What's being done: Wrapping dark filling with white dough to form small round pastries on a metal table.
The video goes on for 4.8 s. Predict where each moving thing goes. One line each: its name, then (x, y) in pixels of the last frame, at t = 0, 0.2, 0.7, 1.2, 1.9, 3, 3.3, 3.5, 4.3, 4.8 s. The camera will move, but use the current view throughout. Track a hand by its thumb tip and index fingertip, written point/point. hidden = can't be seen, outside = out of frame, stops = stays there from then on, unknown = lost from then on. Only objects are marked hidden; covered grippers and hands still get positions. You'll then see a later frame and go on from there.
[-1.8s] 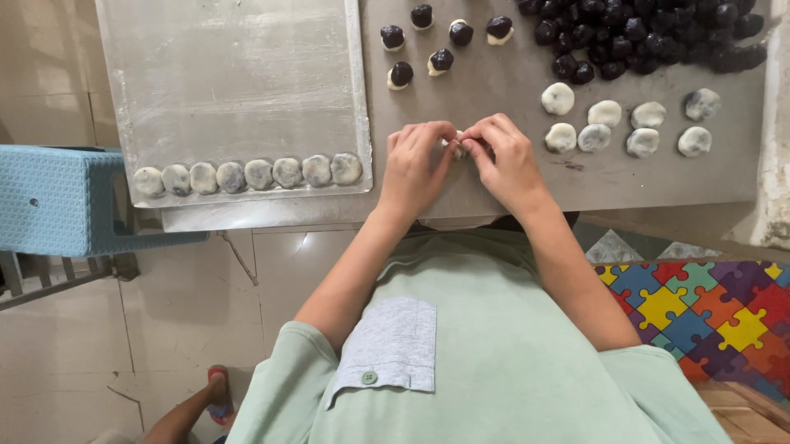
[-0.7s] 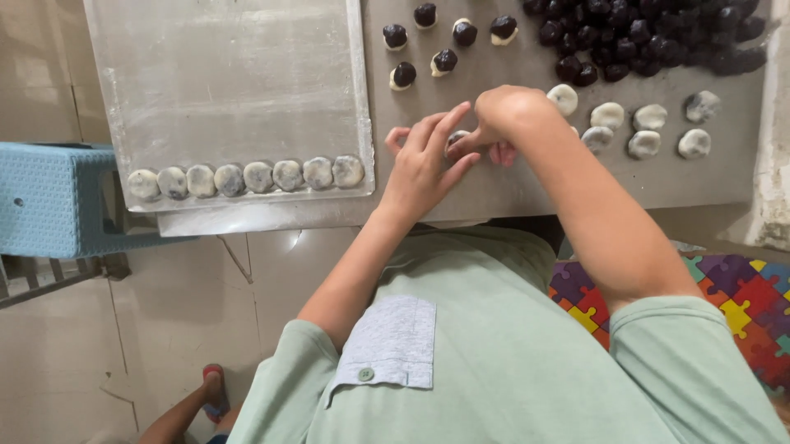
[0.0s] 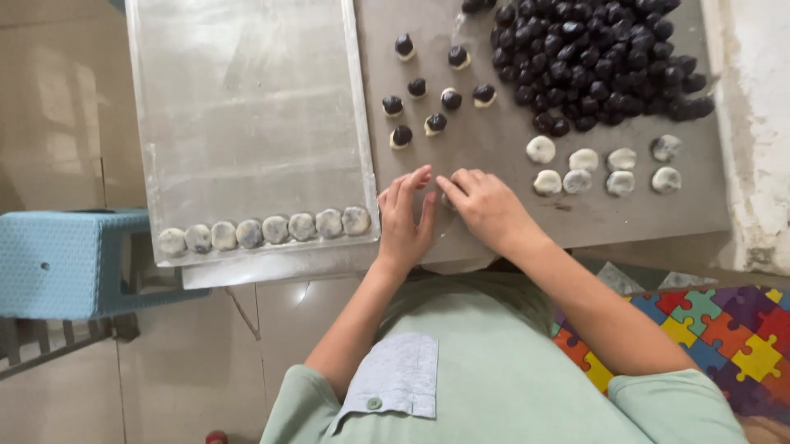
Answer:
white filled dough pastry: (446, 197) (460, 197) (515, 142) (521, 138) stops
dough piece with dark filling: (484, 95) (484, 95) (484, 95) (479, 100) (467, 187) (464, 200) stops
left hand: (433, 195)/(428, 166) (432, 195)/(429, 167) (433, 196)/(437, 175) (429, 195)/(435, 176) (462, 199)/(463, 177) (461, 201)/(467, 181) (465, 208)/(464, 187) (463, 203)/(463, 185) (464, 202)/(463, 193) (468, 212)/(460, 193)
right hand: (455, 199)/(443, 182) (462, 198)/(460, 189) (493, 142)/(494, 134) (486, 95)/(489, 94) (475, 195)/(471, 163) (471, 196)/(464, 184) (472, 197)/(469, 186) (470, 204)/(467, 191) (477, 198)/(475, 193) (472, 208)/(472, 194)

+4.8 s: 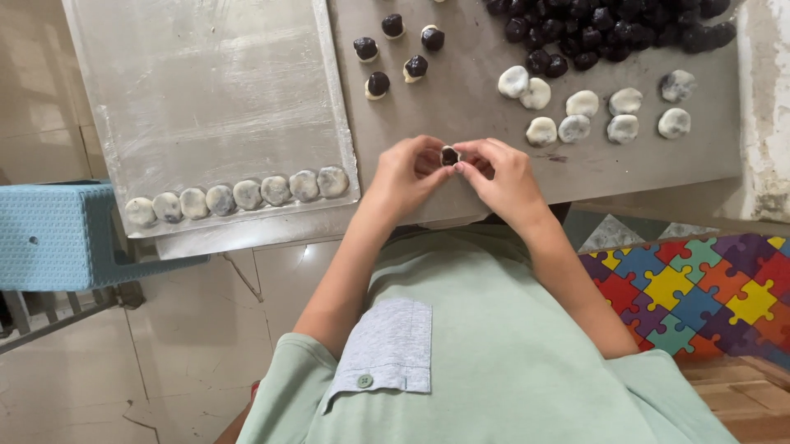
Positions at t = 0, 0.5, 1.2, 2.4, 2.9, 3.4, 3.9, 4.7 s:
left hand: (453, 169)/(444, 148) (441, 157)/(446, 143) (447, 165)/(448, 149) (448, 163)/(440, 146) (437, 167)/(441, 155) (455, 172)/(455, 144) (435, 159)/(434, 134) (414, 186)/(421, 167)
right hand: (457, 164)/(457, 149) (458, 163)/(459, 154) (456, 161)/(452, 148) (456, 156)/(453, 154) (463, 160)/(458, 157) (450, 157)/(494, 169) (440, 168)/(493, 166) (447, 169)/(446, 160)

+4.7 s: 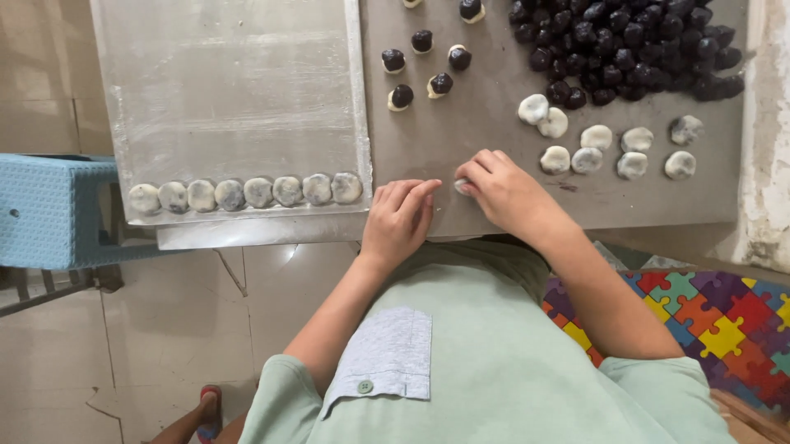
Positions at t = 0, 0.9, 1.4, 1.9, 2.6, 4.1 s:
dough piece with dark filling: (465, 186) (483, 124) (495, 83) stops
dough piece with dark filling: (439, 85) (439, 85) (437, 100) (437, 146) (471, 176) (454, 196)
left hand: (429, 200)/(439, 183) (428, 201)/(435, 182) (429, 205)/(439, 188) (433, 163)/(421, 123) (464, 183)/(468, 161) (451, 190)/(451, 184)
right hand: (463, 187)/(462, 177) (447, 91)/(441, 91) (440, 118)/(438, 99) (440, 155)/(439, 107) (468, 180)/(472, 147) (458, 190)/(456, 180)

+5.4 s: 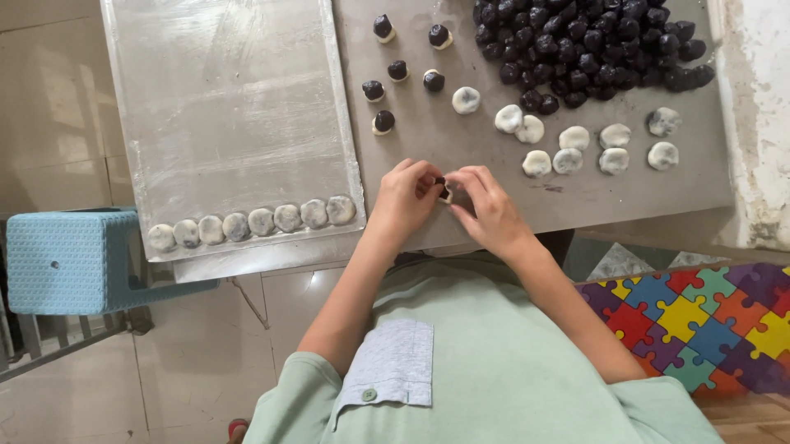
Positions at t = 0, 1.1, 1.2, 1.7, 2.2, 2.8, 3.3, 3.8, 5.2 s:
dough piece with dark filling: (443, 190) (441, 191) (441, 190) (437, 186) (433, 182) (433, 188) (437, 187) (436, 182) (509, 140)
left hand: (439, 188)/(438, 176) (436, 193)/(439, 183) (438, 192)/(431, 169) (431, 194)/(432, 174) (431, 191)/(431, 175) (411, 184)/(414, 160) (440, 194)/(439, 177) (445, 191)/(438, 167) (385, 135)/(383, 125)
right hand: (453, 208)/(448, 180) (444, 191)/(439, 182) (445, 190)/(438, 184) (442, 190)/(438, 182) (442, 188)/(438, 187) (451, 162)/(458, 164) (430, 192)/(470, 202) (442, 188)/(470, 201) (507, 156)/(505, 140)

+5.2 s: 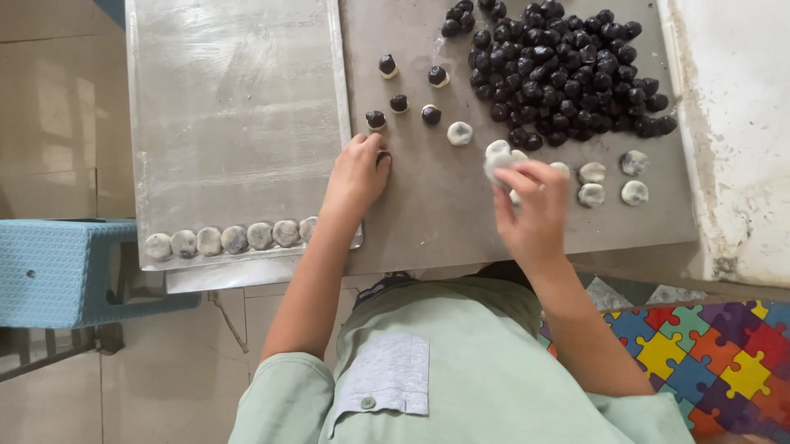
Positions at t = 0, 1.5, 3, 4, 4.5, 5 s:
dough piece with dark filling: (500, 168) (473, 163) stops
dough piece with dark filling: (380, 154) (440, 204) (434, 219) (432, 210) stops
left hand: (385, 159)/(383, 151) (437, 214)/(437, 197) (427, 212)/(430, 206) (430, 215)/(427, 202) (429, 219)/(433, 208) (420, 211)/(423, 198)
right hand: (497, 182)/(496, 167) (441, 214)/(444, 196) (442, 227)/(440, 223) (437, 220)/(433, 206) (437, 214)/(432, 208) (437, 208)/(433, 203)

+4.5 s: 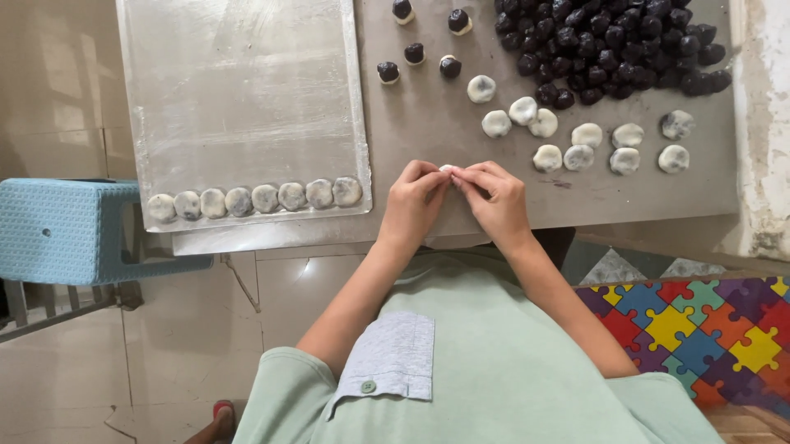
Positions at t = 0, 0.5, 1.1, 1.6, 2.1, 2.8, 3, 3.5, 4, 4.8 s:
dough piece with dark filling: (448, 173) (447, 173) (448, 173) (449, 168) (447, 178) (450, 169) (450, 174) (465, 178) (482, 182) (509, 156)
dough piece with dark filling: (388, 72) (388, 72) (388, 72) (388, 72) (388, 72) (388, 72) (388, 72) (393, 72) (397, 76) (449, 177)
left hand: (445, 185)/(449, 172) (435, 175)/(440, 162) (440, 177)/(438, 162) (440, 185)/(447, 172) (455, 185)/(455, 165) (459, 185)/(455, 149) (446, 174)/(439, 139) (386, 63)/(382, 73) (396, 73)/(388, 77) (449, 190)/(453, 163)
right hand: (454, 179)/(449, 172) (455, 172)/(451, 167) (458, 176)/(454, 171) (457, 195)/(457, 184) (443, 174)/(483, 193) (457, 178)/(484, 192) (445, 173)/(489, 188) (461, 179)/(432, 162) (488, 189)/(485, 173) (454, 188)/(452, 166)

